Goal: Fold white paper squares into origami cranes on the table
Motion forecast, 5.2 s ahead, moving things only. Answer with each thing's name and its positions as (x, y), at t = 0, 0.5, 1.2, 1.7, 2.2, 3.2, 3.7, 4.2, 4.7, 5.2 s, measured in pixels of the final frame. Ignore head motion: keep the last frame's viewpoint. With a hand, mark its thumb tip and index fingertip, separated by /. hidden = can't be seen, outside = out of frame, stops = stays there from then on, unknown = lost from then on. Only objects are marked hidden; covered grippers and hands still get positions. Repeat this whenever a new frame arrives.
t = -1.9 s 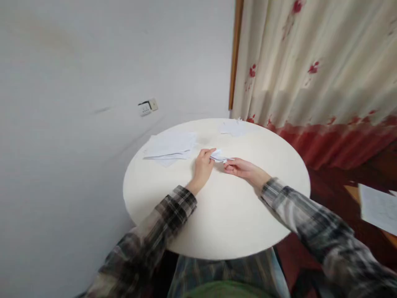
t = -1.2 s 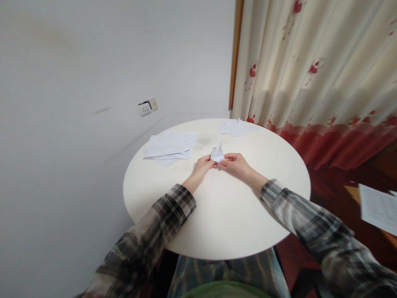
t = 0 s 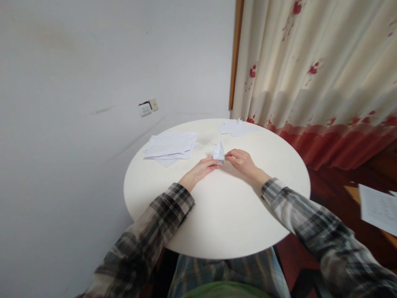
right hand: (228, 158)/(225, 161) (228, 158)/(224, 161) (234, 149)/(232, 146) (225, 158)/(225, 158) (226, 157)/(225, 150) (226, 157)/(224, 158) stops

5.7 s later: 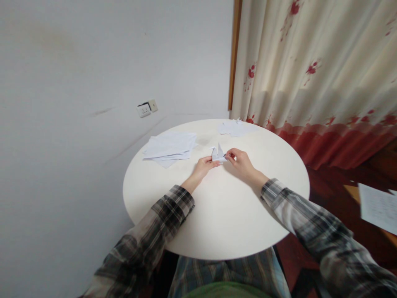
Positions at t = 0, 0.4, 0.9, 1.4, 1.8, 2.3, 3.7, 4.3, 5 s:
right hand: (227, 156)/(226, 158) (228, 156)/(226, 157) (228, 157)/(225, 159) (226, 156)/(226, 157) (226, 155)/(228, 153) (226, 155)/(230, 151) (229, 153)/(233, 149) (230, 152)/(231, 151) (229, 153)/(229, 153)

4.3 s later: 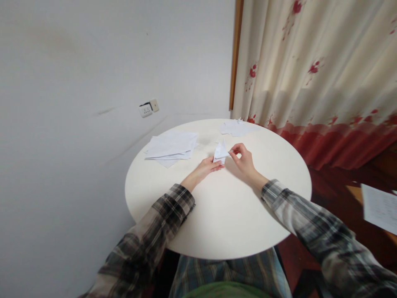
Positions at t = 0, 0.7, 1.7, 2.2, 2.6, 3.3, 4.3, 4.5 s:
left hand: (223, 162)/(223, 160) (220, 162)/(221, 160) (217, 157)/(220, 159) (214, 157)/(219, 158) (216, 156)/(219, 159) (219, 159)/(220, 159) (221, 164)/(220, 156) (219, 163)/(219, 154)
right hand: (231, 152)/(232, 151) (230, 153)/(230, 153) (230, 156)/(222, 155) (231, 156)/(221, 157) (231, 156)/(221, 157) (232, 154)/(224, 150) (228, 153)/(227, 154) (228, 153)/(228, 156)

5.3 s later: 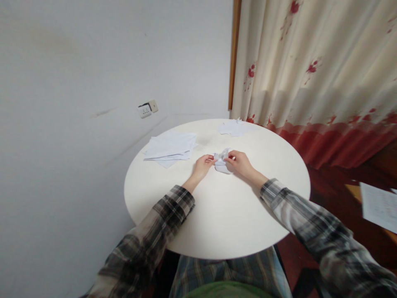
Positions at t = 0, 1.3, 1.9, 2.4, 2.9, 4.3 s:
left hand: (216, 161)/(215, 160) (214, 156)/(213, 155) (215, 155)/(212, 156) (209, 155)/(210, 155) (209, 157)/(208, 156) (219, 160)/(216, 161)
right hand: (225, 159)/(227, 161) (227, 155)/(227, 155) (226, 156)/(225, 154) (223, 160)/(225, 159) (221, 163)/(223, 162) (231, 152)/(224, 150)

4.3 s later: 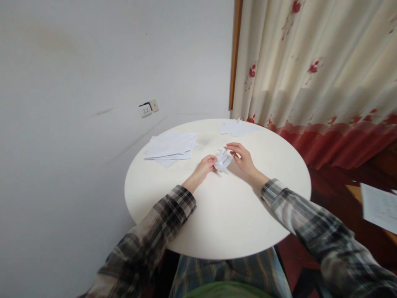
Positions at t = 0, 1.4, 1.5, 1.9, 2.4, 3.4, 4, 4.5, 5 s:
white origami crane: (223, 161) (219, 158) (219, 158) (219, 158) (222, 156) (251, 142) (271, 142) (272, 140) (275, 141)
left hand: (219, 160)/(216, 161) (216, 157)/(213, 157) (216, 157)/(213, 157) (214, 155)/(212, 156) (217, 156)/(214, 157) (210, 154)/(209, 154) (210, 154)/(210, 155) (209, 154)/(209, 154) (204, 155)/(204, 151)
right hand: (231, 152)/(225, 150) (227, 164)/(236, 163) (227, 164)/(236, 163) (229, 152)/(232, 156) (228, 155)/(229, 159) (256, 141)/(255, 143) (278, 141)/(277, 142) (280, 139)/(279, 141) (293, 136)/(290, 135)

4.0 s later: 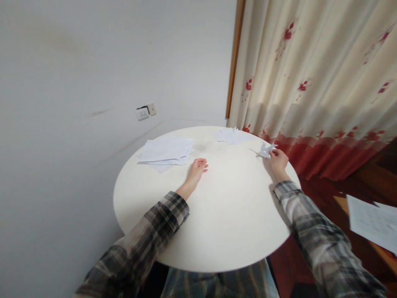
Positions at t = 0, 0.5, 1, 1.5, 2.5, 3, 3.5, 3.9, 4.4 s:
white paper square: (169, 149) (169, 149) (169, 149) (170, 151) (206, 160) (210, 168) stops
left hand: (206, 161)/(205, 162) (204, 161)/(204, 161) (199, 162)/(200, 158) (194, 165)/(196, 162) (221, 178)/(231, 173) (230, 189)/(235, 172) (224, 180)/(221, 161) (218, 172)/(221, 153) (220, 173)/(224, 167)
right hand: (271, 151)/(270, 152) (273, 149)/(272, 151) (285, 148)/(282, 147) (229, 170)/(228, 157) (231, 169)/(238, 150) (237, 169)/(226, 156) (237, 169)/(224, 157) (228, 172)/(218, 165) (216, 182)/(212, 180)

